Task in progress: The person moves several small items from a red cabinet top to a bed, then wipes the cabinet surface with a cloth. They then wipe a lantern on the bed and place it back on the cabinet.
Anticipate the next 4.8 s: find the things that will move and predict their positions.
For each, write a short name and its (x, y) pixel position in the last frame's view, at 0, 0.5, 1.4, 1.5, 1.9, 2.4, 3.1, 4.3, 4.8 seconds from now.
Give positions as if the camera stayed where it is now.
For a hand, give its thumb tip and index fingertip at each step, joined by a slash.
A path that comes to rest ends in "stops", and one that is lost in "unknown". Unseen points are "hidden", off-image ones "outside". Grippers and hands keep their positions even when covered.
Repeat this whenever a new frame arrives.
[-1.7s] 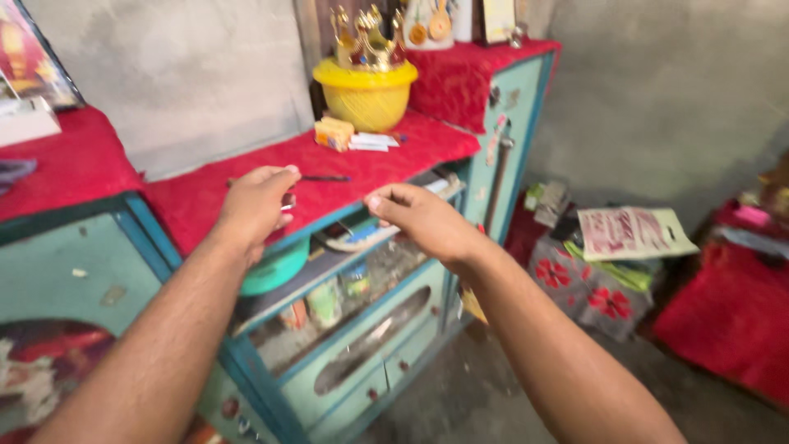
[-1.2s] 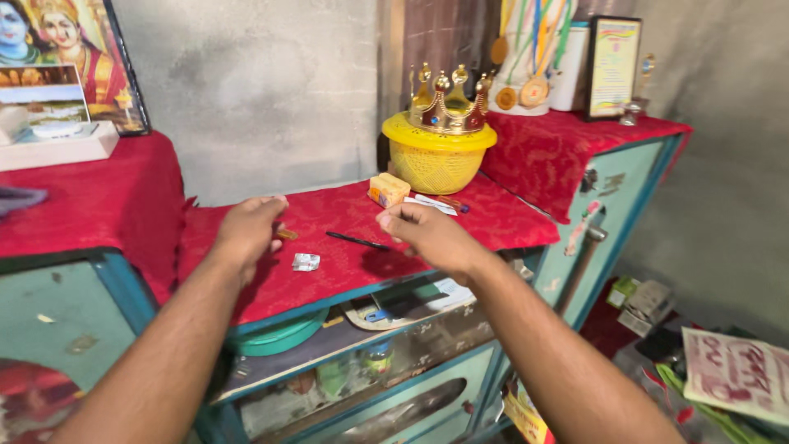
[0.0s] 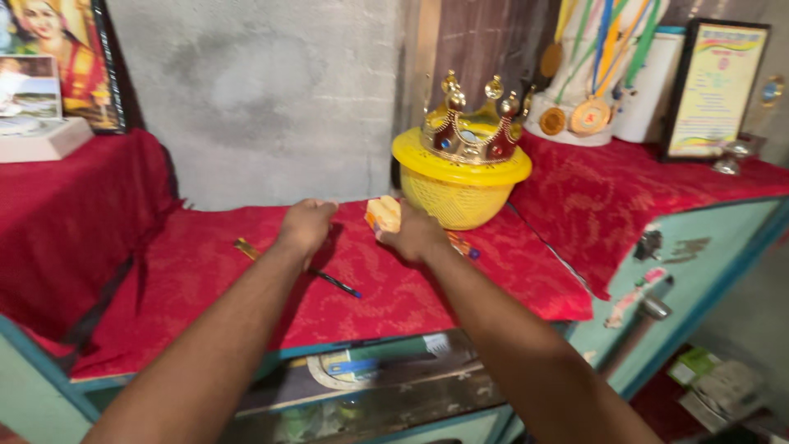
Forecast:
yellow-orange soap pack: (383, 216) (369, 216) (278, 310) (254, 331) outside outside hidden hidden outside
left hand: (333, 201)/(335, 214) (279, 210)/(286, 220) (224, 275)/(261, 273) (206, 292)/(238, 291) (92, 407)/(138, 406) outside unknown
right hand: (377, 235)/(398, 207) (359, 235)/(389, 213) (278, 323)/(297, 284) (246, 337)/(274, 302) outside/(160, 439) outside unknown

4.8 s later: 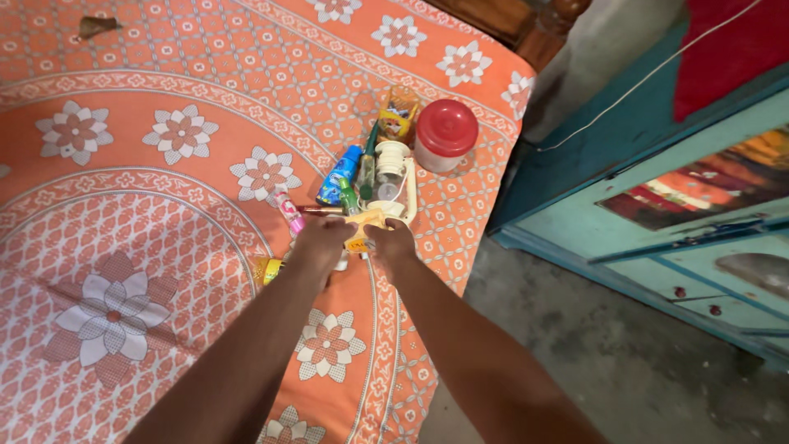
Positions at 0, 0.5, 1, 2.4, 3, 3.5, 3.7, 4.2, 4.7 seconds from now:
yellow-orange soap pack: (362, 231) (291, 222) hidden hidden hidden hidden hidden hidden hidden
left hand: (354, 228)/(350, 231) (366, 215)/(373, 214) (767, 191)/(718, 196) unknown
right hand: (364, 224)/(370, 222) (367, 198)/(366, 195) outside unknown

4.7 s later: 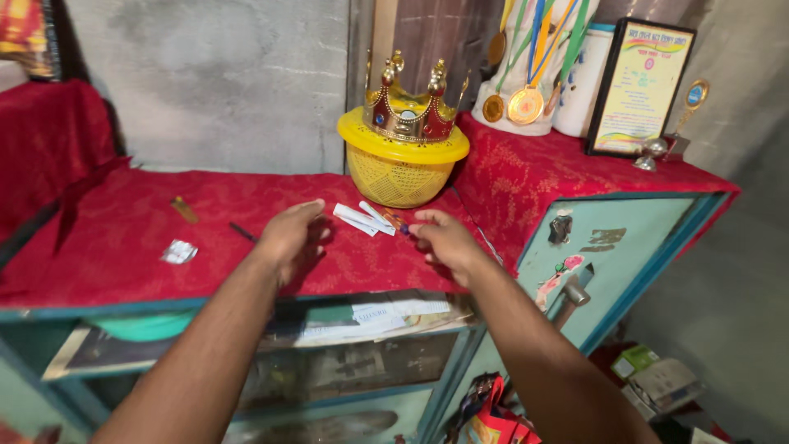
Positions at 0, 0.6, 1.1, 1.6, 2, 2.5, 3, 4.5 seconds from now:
small orange bottle with purple cap: (394, 221) (392, 209) (403, 206) (328, 339) outside hidden hidden hidden
left hand: (319, 204)/(327, 208) (367, 178)/(374, 186) (371, 186)/(380, 190) (335, 293)/(351, 261) outside/(234, 415) outside unknown
right hand: (416, 230)/(416, 222) (402, 228)/(414, 224) (424, 222)/(427, 222) (391, 342)/(395, 332) outside outside unknown

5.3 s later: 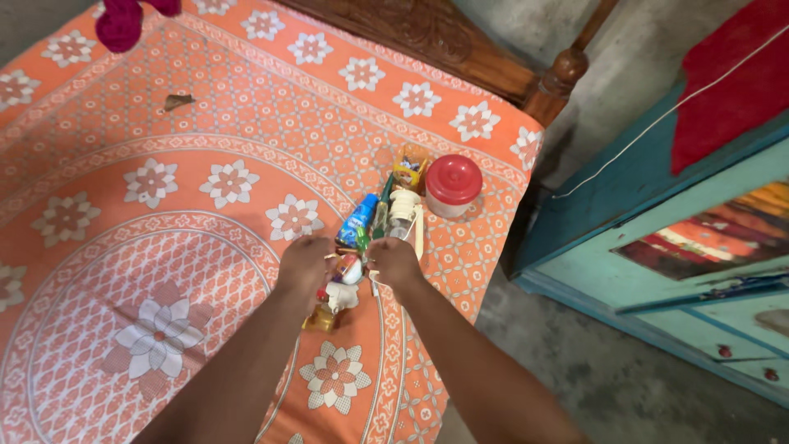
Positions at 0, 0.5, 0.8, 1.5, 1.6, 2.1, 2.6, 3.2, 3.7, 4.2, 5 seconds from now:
left hand: (329, 243)/(331, 246) (439, 206)/(443, 207) outside unknown
right hand: (368, 250)/(369, 248) (503, 237)/(499, 242) unknown

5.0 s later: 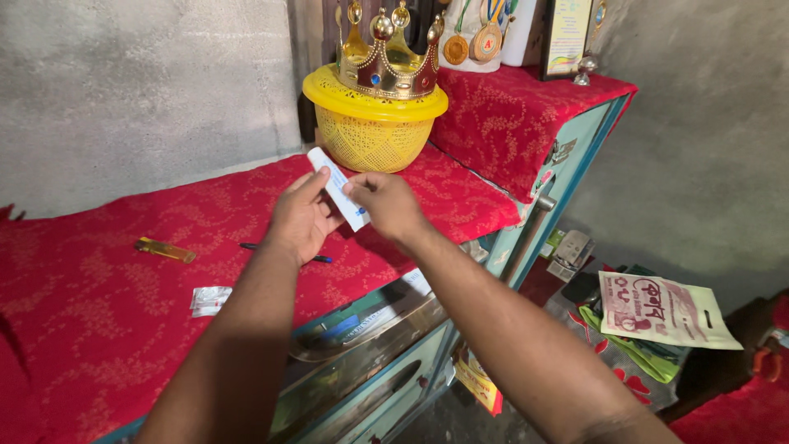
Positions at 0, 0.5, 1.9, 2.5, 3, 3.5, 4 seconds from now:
large white tube with blue print: (338, 189) (322, 192) (292, 217) hidden hidden hidden hidden
slim white tube with green print: (379, 191) (380, 192) (500, 257) hidden hidden hidden hidden
left hand: (323, 172)/(334, 170) (312, 173)/(319, 173) (260, 204)/(282, 185) unknown
right hand: (345, 187)/(343, 192) (399, 191)/(400, 193) (569, 361)/(585, 343) unknown

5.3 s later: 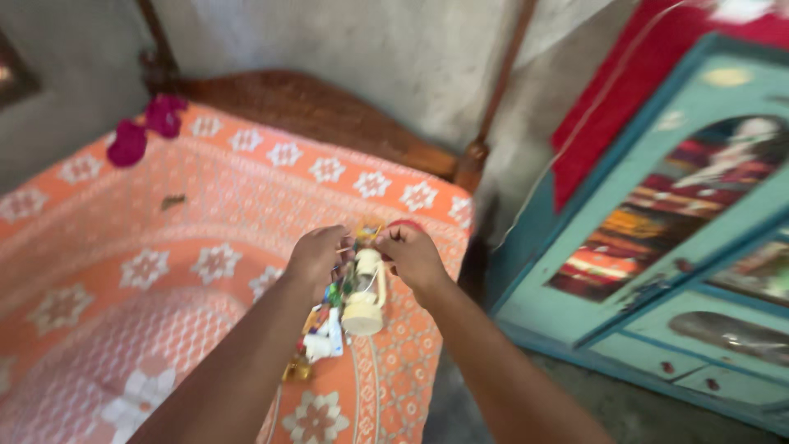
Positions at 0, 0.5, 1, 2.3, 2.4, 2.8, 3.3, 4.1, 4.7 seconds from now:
left hand: (343, 230)/(347, 235) (669, 128)/(662, 148) outside outside outside outside outside outside outside
right hand: (377, 237)/(376, 244) (775, 194)/(761, 199) outside outside outside outside outside outside outside

